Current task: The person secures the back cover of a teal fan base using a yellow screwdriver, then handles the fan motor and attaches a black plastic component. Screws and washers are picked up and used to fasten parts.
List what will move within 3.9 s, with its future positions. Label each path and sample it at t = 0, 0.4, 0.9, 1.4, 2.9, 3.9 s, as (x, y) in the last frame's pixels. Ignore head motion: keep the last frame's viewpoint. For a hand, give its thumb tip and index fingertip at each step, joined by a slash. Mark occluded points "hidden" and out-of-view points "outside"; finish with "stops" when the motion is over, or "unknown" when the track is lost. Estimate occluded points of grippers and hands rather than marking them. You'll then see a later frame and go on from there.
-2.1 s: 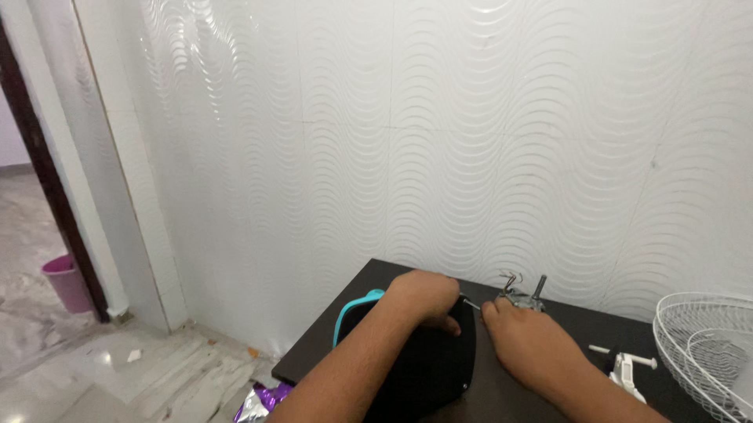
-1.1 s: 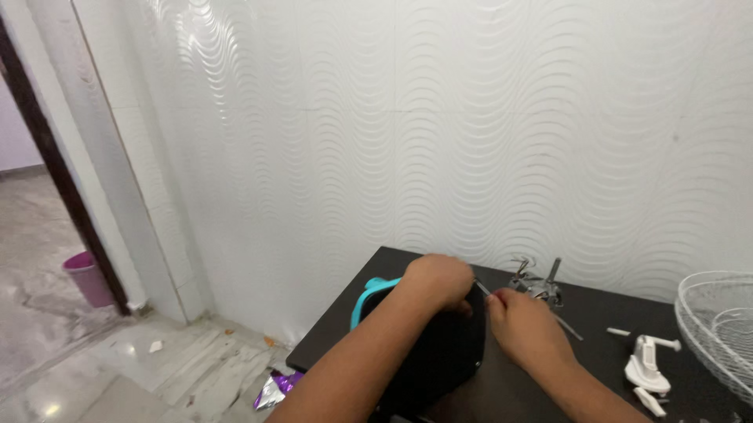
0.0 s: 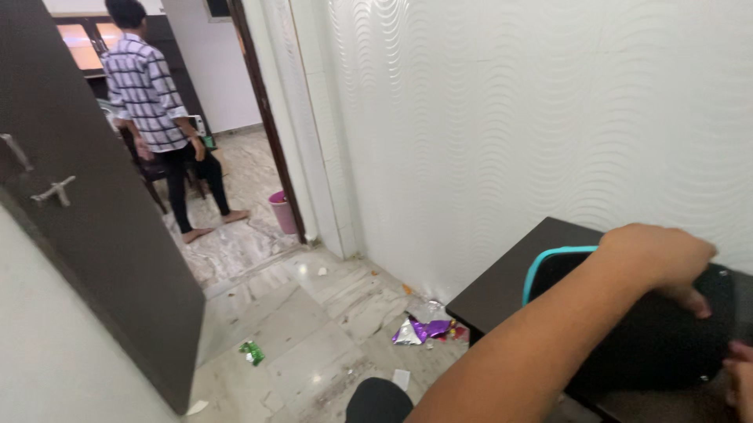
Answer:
teal fan base with black cover: (635, 323) (634, 330) (622, 333) (635, 329) (565, 316) (542, 313)
yellow screwdriver: (732, 349) (729, 354) (726, 361) (717, 379) outside outside
left hand: (701, 320)/(701, 268) (698, 322)/(689, 273) (714, 313)/(689, 275) (609, 261)/(580, 230) (528, 323)/(509, 325) (505, 321)/(484, 323)
right hand: (695, 358)/(696, 347) (694, 329)/(688, 336) (727, 364)/(730, 398) (717, 386)/(727, 411) outside outside

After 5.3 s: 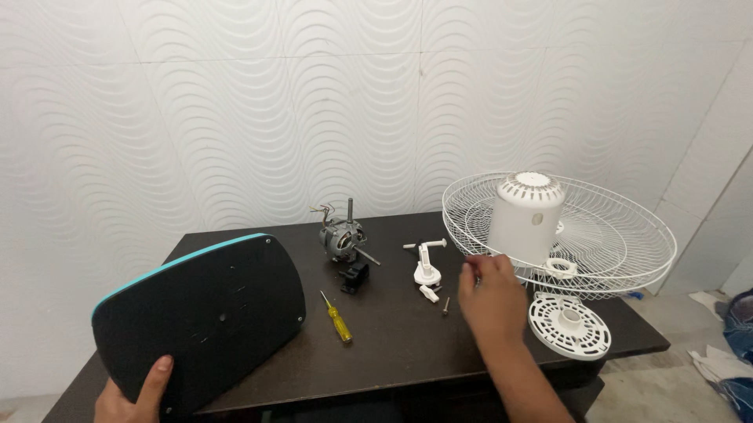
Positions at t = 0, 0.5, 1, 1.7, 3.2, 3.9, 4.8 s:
teal fan base with black cover: (202, 320) (204, 318) (205, 321) (206, 318) (205, 310) (218, 312) (207, 274)
left hand: (165, 358)/(147, 362) (164, 357)/(154, 373) (164, 358)/(154, 365) (168, 354)/(159, 367) (164, 344)/(147, 340) (216, 262)/(186, 258) (153, 322)/(171, 308)
right hand: (467, 270)/(471, 263) (482, 291)/(486, 282) (483, 292)/(486, 285) (474, 324)/(477, 320) (463, 329)/(469, 333) (479, 329)/(488, 324) (183, 333)/(199, 323)

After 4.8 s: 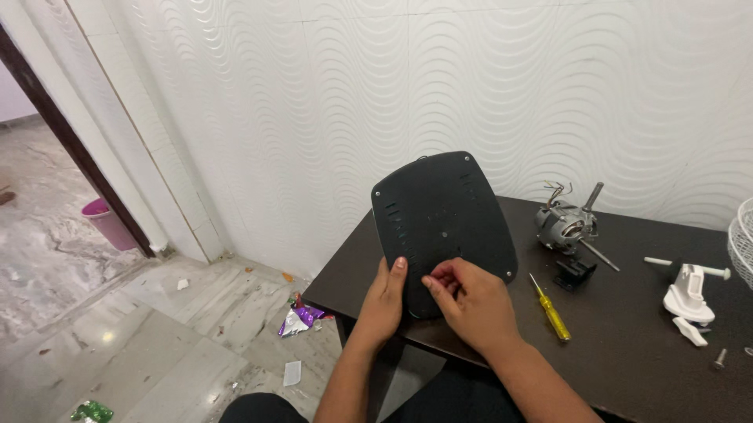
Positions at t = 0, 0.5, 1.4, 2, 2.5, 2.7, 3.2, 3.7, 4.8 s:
teal fan base with black cover: (444, 229) (446, 228) (461, 228) (460, 225) (459, 225) (459, 228) (455, 225) (457, 227) (451, 229)
small silver screw: hidden (442, 291) (443, 312) (436, 306) stops
left hand: (397, 258)/(402, 249) (413, 274)/(419, 255) (424, 309)/(426, 262) (423, 312)/(428, 261) (422, 313)/(424, 254) (423, 317)/(421, 253) (421, 312)/(418, 253) (421, 316)/(424, 259) (419, 317)/(419, 265)
right hand: (424, 279)/(436, 274) (445, 297)/(443, 285) (445, 316)/(445, 306) (439, 310)/(442, 301) (438, 313)/(440, 302) (441, 312)/(441, 303) (439, 311)/(439, 302) (440, 313)/(439, 302) (436, 316)/(439, 308)

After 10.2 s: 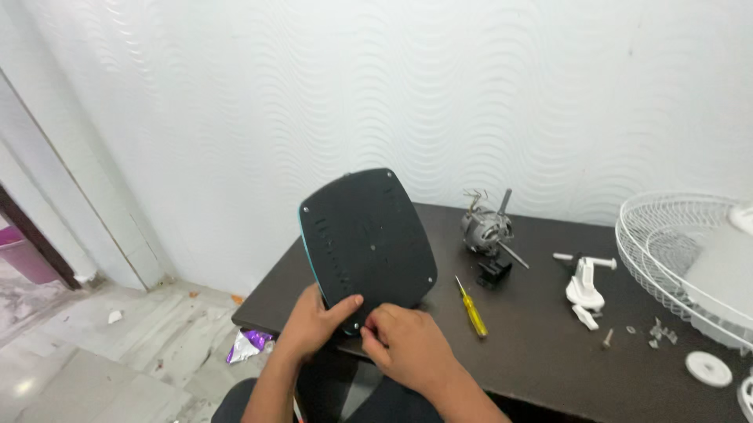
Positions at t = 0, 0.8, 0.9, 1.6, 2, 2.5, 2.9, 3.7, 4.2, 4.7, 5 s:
teal fan base with black cover: (367, 244) (324, 225) (323, 223) (328, 222) (327, 220) (332, 221) (338, 220) (332, 219) stops
yellow screwdriver: (472, 309) (483, 287) (461, 286) (371, 300) (370, 296) (375, 297) (366, 297) (377, 295) (380, 296) (374, 300) (370, 299)
left hand: (357, 296)/(354, 287) (340, 275)/(306, 247) (339, 273)/(303, 244) (343, 276)/(311, 238) (343, 276)/(313, 240) (345, 276)/(314, 238) (347, 275)/(320, 241) (349, 270)/(323, 247) (349, 269)/(341, 255) (350, 274)/(342, 263) (347, 270)/(339, 256)
right hand: (364, 333)/(372, 331) (483, 307)/(503, 292) (467, 288)/(480, 281) (372, 308)/(374, 292) (376, 308)/(372, 290) (376, 303)/(383, 290) (371, 302)/(377, 289) (378, 300)/(385, 289) (380, 302)/(388, 282) (377, 302)/(382, 292) (373, 303)/(375, 288)

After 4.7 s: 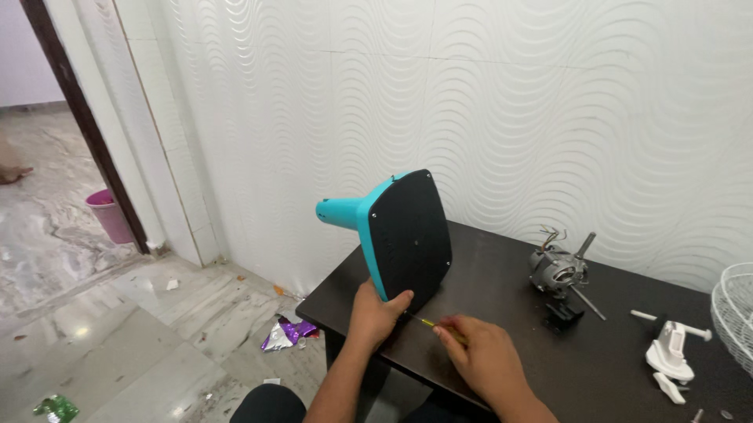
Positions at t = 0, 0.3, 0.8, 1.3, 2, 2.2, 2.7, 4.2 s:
teal fan base with black cover: (405, 239) (402, 236) (416, 240) (409, 237) (414, 234) (415, 235) stops
yellow screwdriver: (440, 328) (438, 326) (429, 327) (423, 320) (425, 316) (422, 317) (417, 319) hidden
left hand: (413, 295)/(403, 282) (411, 290)/(403, 274) (417, 285)/(405, 277) (415, 278)/(401, 270) (418, 281)/(402, 275) stops
right hand: (438, 330)/(443, 321) (436, 330)/(438, 316) (431, 331)/(427, 319) (424, 328)/(426, 317) (429, 329)/(435, 328) (432, 336)/(432, 329) (425, 318)/(413, 332) (417, 325)/(410, 333)

